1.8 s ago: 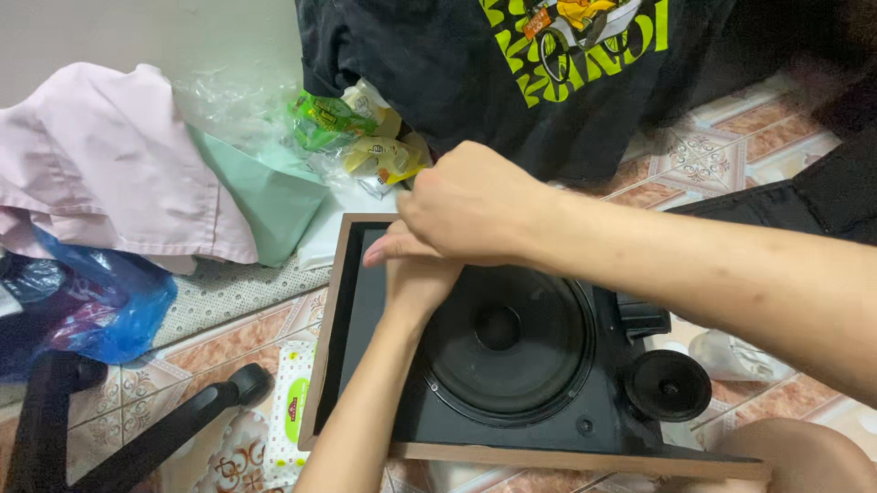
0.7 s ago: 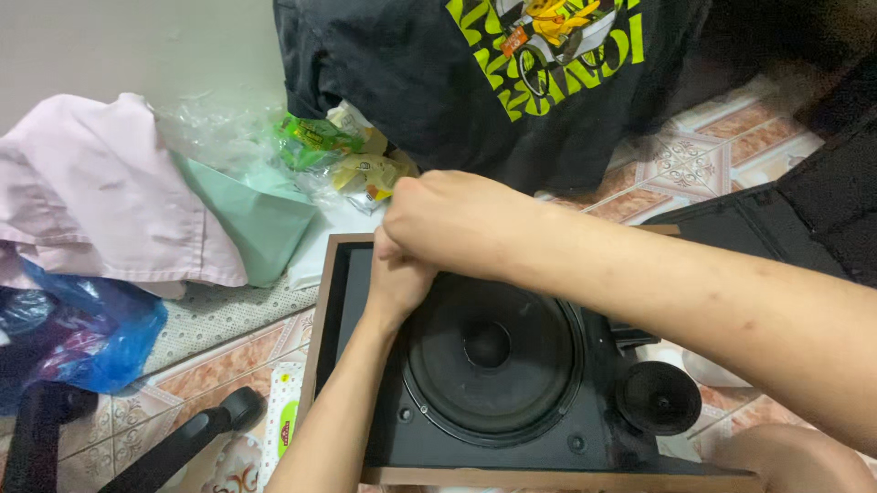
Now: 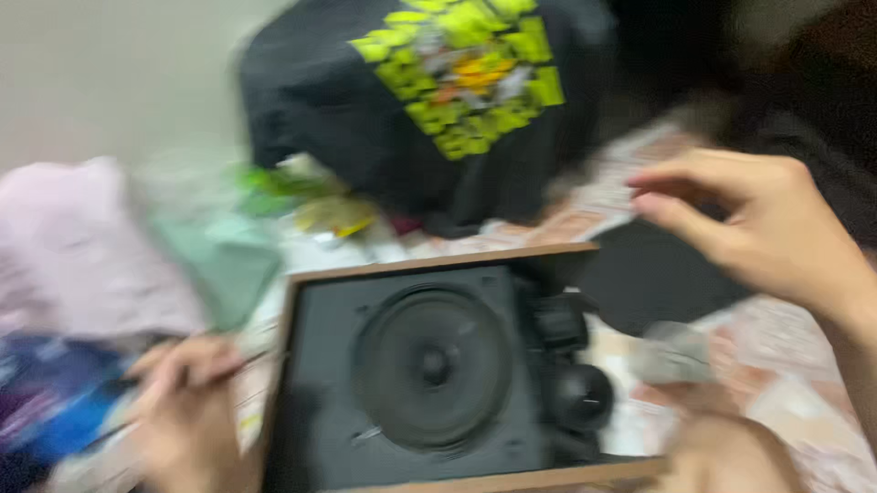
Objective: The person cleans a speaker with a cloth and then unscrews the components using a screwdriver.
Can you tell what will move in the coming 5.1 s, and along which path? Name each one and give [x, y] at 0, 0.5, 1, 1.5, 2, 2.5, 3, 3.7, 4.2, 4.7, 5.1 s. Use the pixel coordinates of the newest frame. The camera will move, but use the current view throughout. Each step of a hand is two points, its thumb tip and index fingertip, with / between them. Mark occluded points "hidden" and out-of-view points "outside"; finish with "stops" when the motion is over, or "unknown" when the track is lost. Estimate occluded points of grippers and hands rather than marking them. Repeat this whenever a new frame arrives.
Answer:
wooden speaker cabinet with black front: [438, 373] [438, 373] [438, 373] [433, 372] [422, 390] [418, 402] [411, 415] [392, 420] [426, 386] [432, 381] [424, 385]
black-handled screwdriver: [192, 364] [203, 381] [216, 400] [231, 422] [247, 408] [233, 421] [219, 430] [461, 278] [469, 278] [464, 283] [456, 273]
right hand: [643, 214]/[629, 193] [704, 308]/[701, 302] [627, 322]/[630, 318] [644, 270]/[633, 266] [471, 296]/[467, 296] [469, 302]/[465, 301] [464, 300]/[456, 299] [461, 290]/[442, 272] [473, 263]/[471, 259] [459, 269]/[472, 266] [443, 285]/[453, 272]

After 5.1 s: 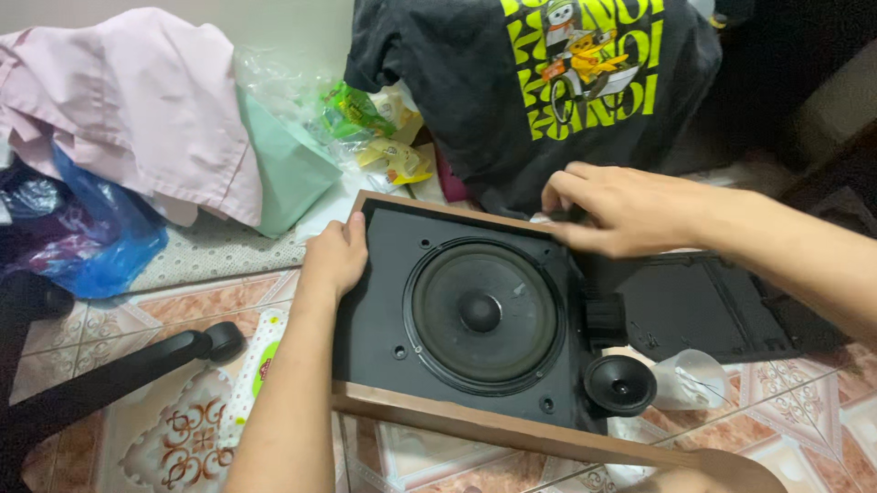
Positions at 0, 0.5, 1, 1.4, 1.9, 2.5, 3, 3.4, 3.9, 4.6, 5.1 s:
black-handled screwdriver: [573, 222] [581, 228] [576, 235] [577, 241] [578, 245] [576, 243] [574, 241] [572, 240] [575, 247] [570, 249] [573, 240]
right hand: [559, 229]/[566, 222] [568, 241]/[561, 220] [551, 232]/[555, 217] [571, 232]/[606, 237] [565, 241]/[583, 246] [556, 253]/[571, 237] [551, 253]/[594, 255] [563, 238]/[581, 242] [571, 247]/[579, 245] stops

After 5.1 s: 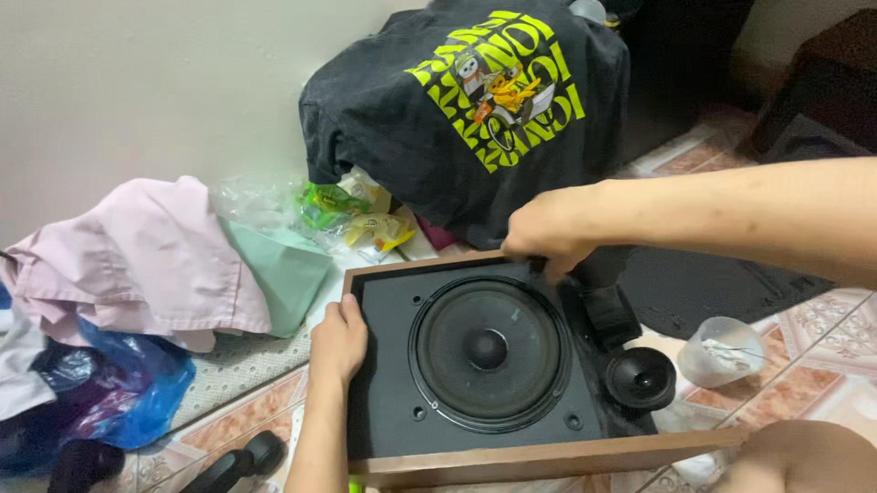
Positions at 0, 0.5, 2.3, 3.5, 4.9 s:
wooden speaker cabinet with black front: [500, 364] [506, 369] [501, 360] [498, 346] [503, 350]
black-handled screwdriver: [539, 262] hidden [547, 337] [446, 403] [425, 381]
right hand: [535, 274]/[546, 259] [531, 272]/[531, 263] [534, 354]/[518, 352] [439, 404]/[449, 390] [461, 356]/[465, 373]

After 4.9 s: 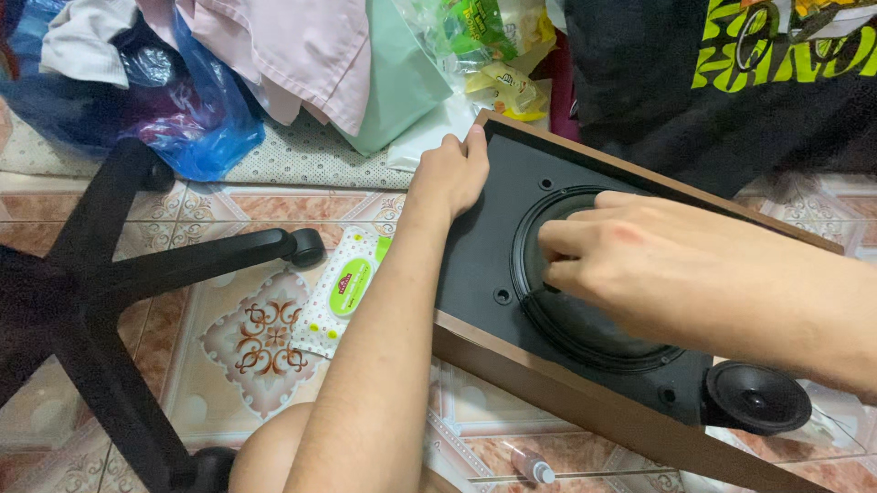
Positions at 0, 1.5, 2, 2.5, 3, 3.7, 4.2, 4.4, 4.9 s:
black-handled screwdriver: [554, 283] [548, 275] [557, 270] [576, 271] [543, 269] [562, 276] hidden hidden hidden
right hand: [615, 280]/[617, 302] [575, 275]/[581, 277] [594, 260]/[559, 272] [579, 282]/[583, 271] [532, 246]/[590, 256] [525, 268]/[565, 284] [546, 272]/[569, 271] [561, 279]/[570, 284] [575, 277]/[562, 278]

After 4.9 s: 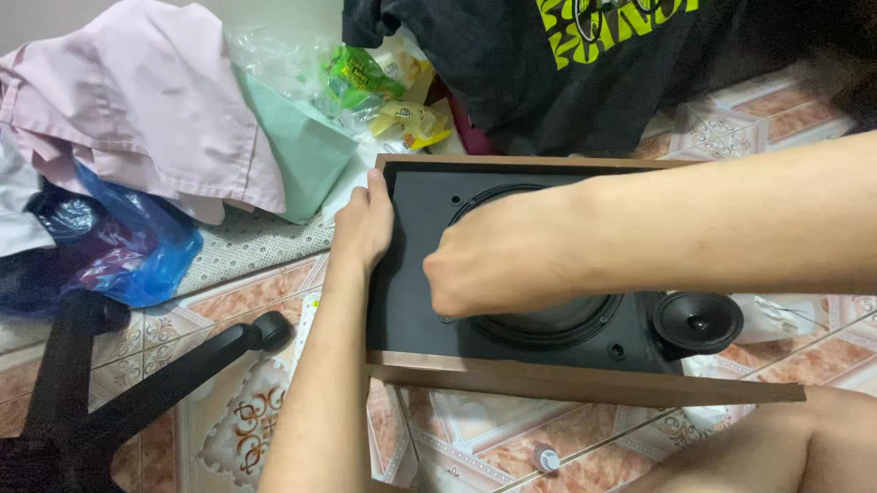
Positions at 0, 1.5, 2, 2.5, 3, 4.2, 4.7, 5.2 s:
wooden speaker cabinet with black front: [551, 281] [557, 279] [555, 278] [548, 270] [555, 274] [523, 290] [499, 289] [499, 289]
black-handled screwdriver: hidden hidden hidden hidden hidden [613, 210] outside outside
left hand: [374, 169]/[373, 196] [371, 166]/[372, 193] [373, 165]/[372, 192] [367, 163]/[370, 192] [371, 167]/[369, 195] [385, 181]/[367, 202] [308, 213]/[352, 231] [293, 352]/[332, 351]
right hand: [486, 279]/[476, 284] [468, 299]/[487, 294] [466, 296]/[498, 281] [480, 283]/[493, 286] [474, 276]/[494, 282] [599, 231]/[617, 215] [847, 405]/outside outside

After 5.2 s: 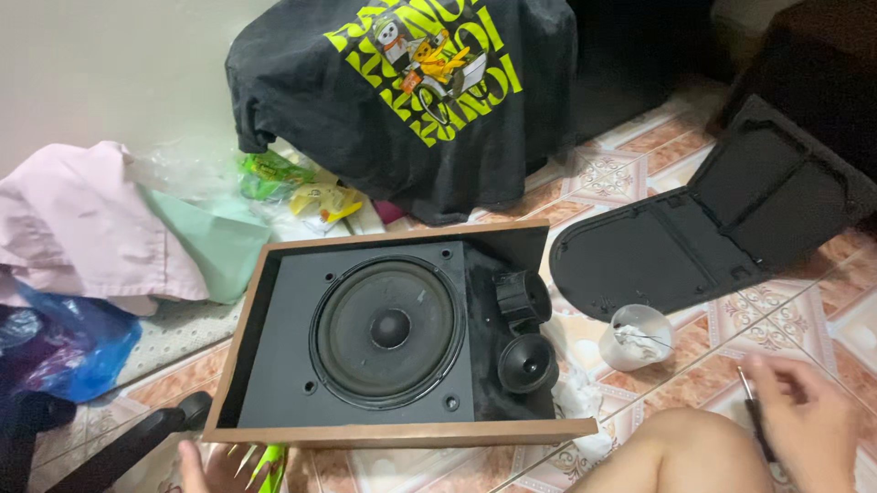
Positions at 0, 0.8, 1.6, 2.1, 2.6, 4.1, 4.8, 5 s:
wooden speaker cabinet with black front: [397, 342] [398, 343] [371, 355] [353, 363] [368, 355] [346, 335] stops
small black tweeter: [522, 297] [526, 299] [514, 325] [474, 346] [475, 357] [445, 360] [448, 387] [455, 390]
left hand: [181, 436]/[238, 426] [215, 423]/[202, 412] unknown
right hand: [755, 363]/[748, 367] [533, 322]/[520, 266] [515, 306]/[519, 271] [465, 321]/[498, 310] [453, 344]/[493, 328] [444, 353]/[489, 325] [633, 273]/[629, 279] [621, 283]/[614, 277]

